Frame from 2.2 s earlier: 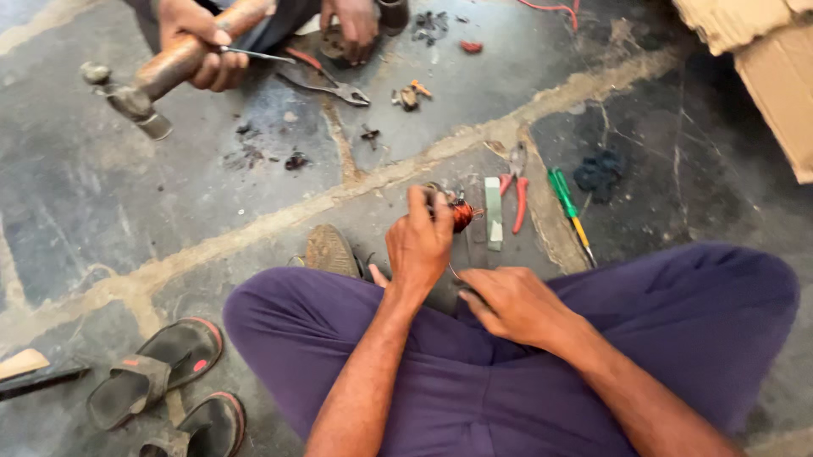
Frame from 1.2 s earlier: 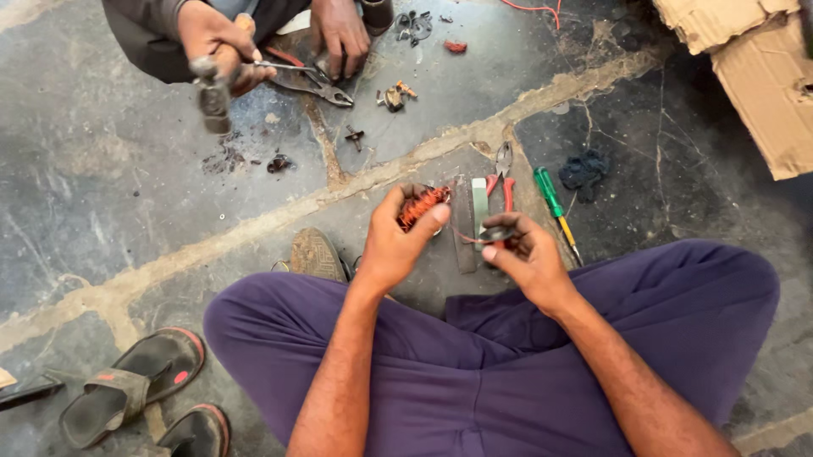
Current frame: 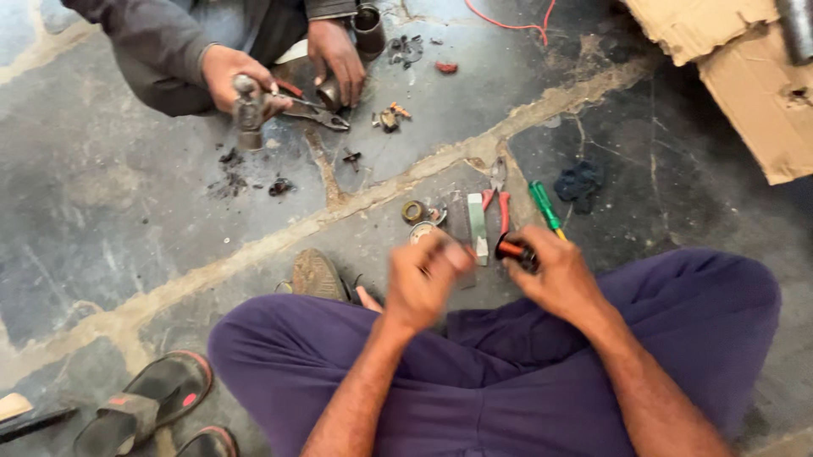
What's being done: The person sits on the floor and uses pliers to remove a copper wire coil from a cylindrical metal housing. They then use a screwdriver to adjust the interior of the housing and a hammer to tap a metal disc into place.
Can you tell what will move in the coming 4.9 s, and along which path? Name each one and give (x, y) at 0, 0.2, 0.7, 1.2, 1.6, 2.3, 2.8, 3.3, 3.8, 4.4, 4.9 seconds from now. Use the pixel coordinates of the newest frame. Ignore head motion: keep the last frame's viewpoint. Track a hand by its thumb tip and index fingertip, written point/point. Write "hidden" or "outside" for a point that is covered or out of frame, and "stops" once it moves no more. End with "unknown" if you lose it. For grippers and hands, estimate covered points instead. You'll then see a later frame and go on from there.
loose copper wire bundle: (438, 258) (393, 222) (515, 335) (482, 293) (448, 261) (459, 270) (457, 265) (451, 266) (438, 246) (447, 235) (465, 270)
black spool wound with copper wire: (517, 251) (485, 316) (547, 209) (506, 287) (461, 341) (453, 333) (456, 313) (481, 292) (464, 286) (473, 293) (496, 258)
left hand: (460, 251)/(461, 258) (379, 204)/(379, 208) (499, 284)/(502, 296) (472, 254)/(466, 257) (416, 232)/(425, 233) (436, 239)/(437, 237) (431, 229)/(437, 232) (419, 223)/(456, 238) (405, 212)/(456, 234) (435, 216)/(434, 234) (436, 234)/(454, 248)
right hand: (511, 263)/(516, 239) (484, 336)/(472, 313) (529, 216)/(541, 191) (503, 308)/(500, 287) (464, 365)/(450, 340) (474, 360)/(458, 337) (479, 336)/(463, 321) (485, 309)/(483, 276) (483, 318)/(483, 290) (478, 309)/(485, 276) (496, 278)/(489, 240)

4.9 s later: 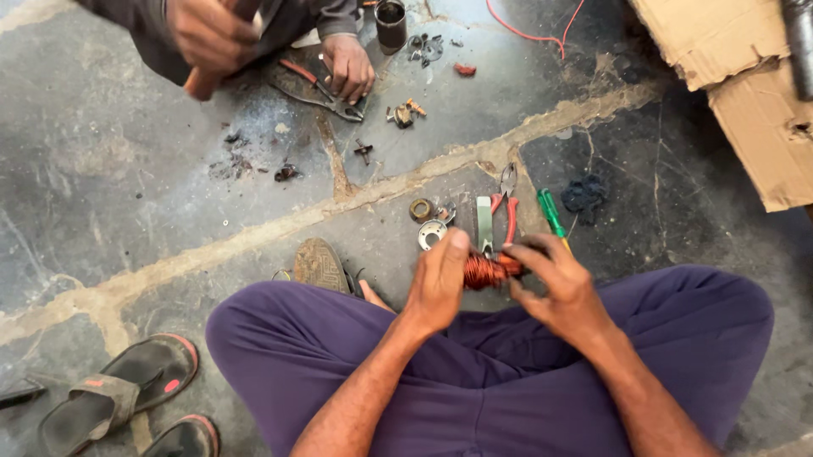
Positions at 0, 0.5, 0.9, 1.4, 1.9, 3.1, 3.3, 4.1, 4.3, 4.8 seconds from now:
loose copper wire bundle: (481, 272) (485, 273) (490, 275) (479, 257) (476, 242) (508, 303) (514, 315) (439, 254) stops
black spool wound with copper wire: (512, 263) (512, 282) (515, 261) (507, 277) (507, 283) (586, 248) (552, 245) (489, 297) (485, 303) (495, 294)
left hand: (458, 234)/(470, 250) (475, 240)/(471, 267) (472, 238)/(477, 261) (504, 271)/(481, 234) (488, 244)/(479, 228) (538, 310)/(520, 295) (545, 338)/(518, 288) (426, 223)/(449, 236) (435, 217)/(446, 228) (421, 219)/(438, 228)
right hand: (509, 283)/(508, 244) (521, 295)/(526, 267) (514, 282)/(511, 244) (519, 300)/(519, 261) (504, 302)/(508, 267) (571, 257)/(598, 229) (540, 260)/(553, 228) (489, 314)/(497, 274) (486, 323)/(501, 285) (504, 316)/(492, 280)

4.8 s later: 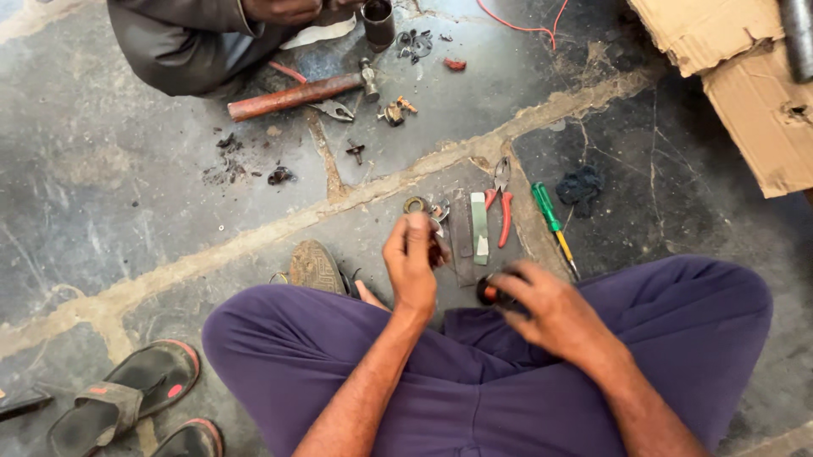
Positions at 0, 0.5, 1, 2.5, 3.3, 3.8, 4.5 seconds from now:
loose copper wire bundle: (434, 250) (493, 270) (447, 253) (503, 297) (437, 240) (469, 261) (502, 279)
black spool wound with copper wire: (495, 291) (579, 282) (514, 275) (517, 265) (473, 299) (497, 315) (525, 239)
left hand: (420, 216)/(438, 224) (509, 260)/(497, 267) (476, 243)/(467, 231) (524, 325)/(526, 271) (453, 226)/(444, 218) (465, 225)/(476, 214) (500, 267)/(511, 257)
right hand: (505, 313)/(493, 277) (571, 301)/(592, 259) (515, 292)/(528, 258) (525, 283)/(524, 251) (485, 323)/(474, 295) (496, 335)/(506, 311) (518, 250)/(536, 215)

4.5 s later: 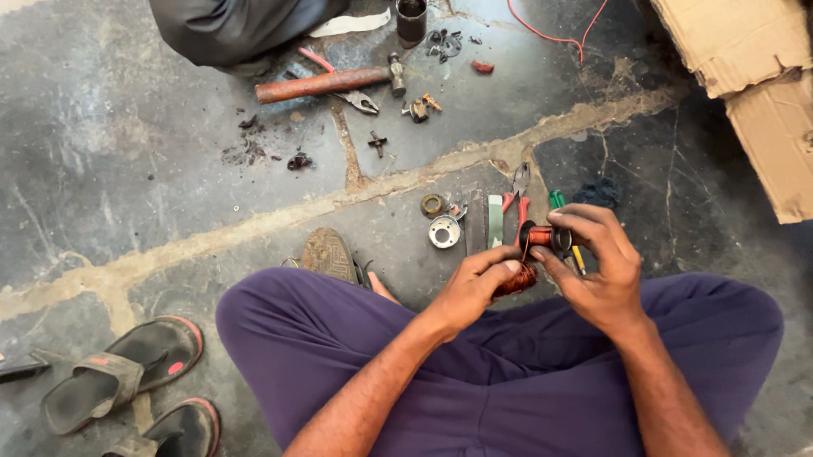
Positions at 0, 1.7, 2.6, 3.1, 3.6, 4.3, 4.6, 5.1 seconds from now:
loose copper wire bundle: (516, 278) hidden (521, 294) (507, 276) (530, 280) (495, 244) (519, 286) (489, 246)
black spool wound with copper wire: (544, 237) hidden (531, 264) (531, 246) (533, 242) (532, 260) (551, 234) (498, 297)
left hand: (515, 265)/(526, 256) (498, 240)/(499, 233) (508, 276)/(506, 270) (526, 302)/(499, 237) (517, 305)/(541, 259) (506, 243)/(496, 226) (512, 255)/(502, 268) (479, 222)/(470, 221)
right hand: (536, 248)/(557, 214) (460, 254)/(462, 226) (508, 267)/(515, 234) (532, 260)/(544, 222) (541, 258)/(546, 221) (535, 280)/(549, 247) (547, 254)/(560, 226) (510, 310)/(514, 286)

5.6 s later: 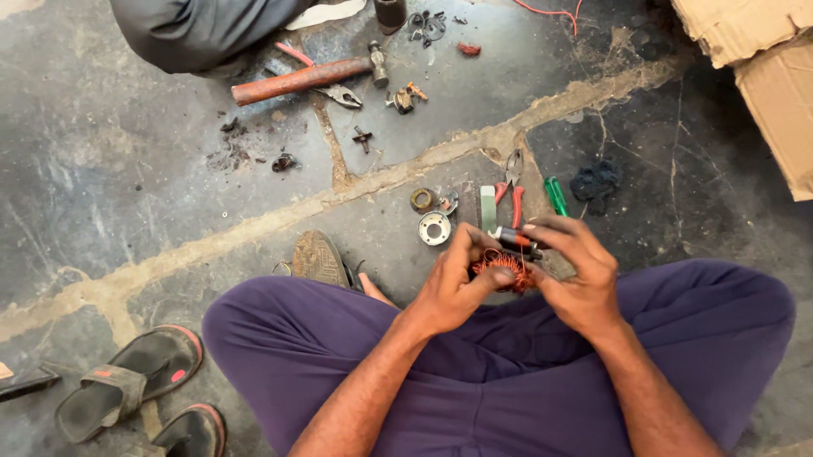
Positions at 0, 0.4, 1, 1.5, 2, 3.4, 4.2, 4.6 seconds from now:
loose copper wire bundle: (502, 268) (504, 264) (478, 235) (455, 220) (438, 231) (448, 237) (519, 286) (508, 268)
black spool wound with copper wire: (514, 239) (536, 240) (523, 250) (478, 275) (488, 291) (540, 232) (555, 229) (539, 226)
left hand: (508, 275)/(488, 250) (517, 292)/(520, 232) (487, 235)/(475, 214) (473, 220)/(458, 187) (439, 214)/(429, 194) (458, 221)/(443, 211) (534, 318)/(514, 261) (514, 272)/(501, 236)
right hand: (536, 263)/(533, 228) (535, 264)/(535, 219) (537, 257)/(526, 218) (480, 301)/(490, 266) (473, 310)/(478, 256) (566, 239)/(553, 222) (564, 247)/(576, 214) (548, 246)/(557, 212)

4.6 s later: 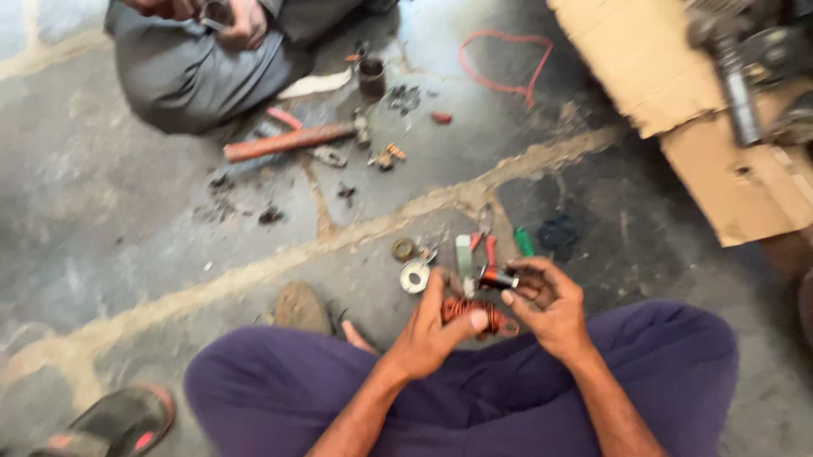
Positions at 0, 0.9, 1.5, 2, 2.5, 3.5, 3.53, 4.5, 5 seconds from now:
loose copper wire bundle: (474, 316) (451, 311) (435, 281) (477, 346) (434, 292) (412, 278) (406, 275) (444, 311) (427, 281)
black spool wound with copper wire: (499, 278) (502, 281) (480, 339) (509, 284) (503, 287) (485, 287) (485, 288) (572, 264) (517, 413)
left hand: (479, 319)/(466, 287) (444, 291)/(457, 303) (453, 281)/(431, 270) (476, 318)/(463, 326) (408, 266)/(447, 268) (372, 258)/(420, 273) (365, 256)/(416, 270) (425, 266)/(453, 301) (413, 264)/(401, 269)
right hand: (508, 296)/(514, 266) (524, 279)/(505, 276) (487, 351)/(475, 325) (522, 290)/(524, 270) (529, 295)/(512, 276) (480, 303)/(483, 278) (481, 302)/(484, 277) (582, 268)/(576, 255) (528, 388)/(506, 389)

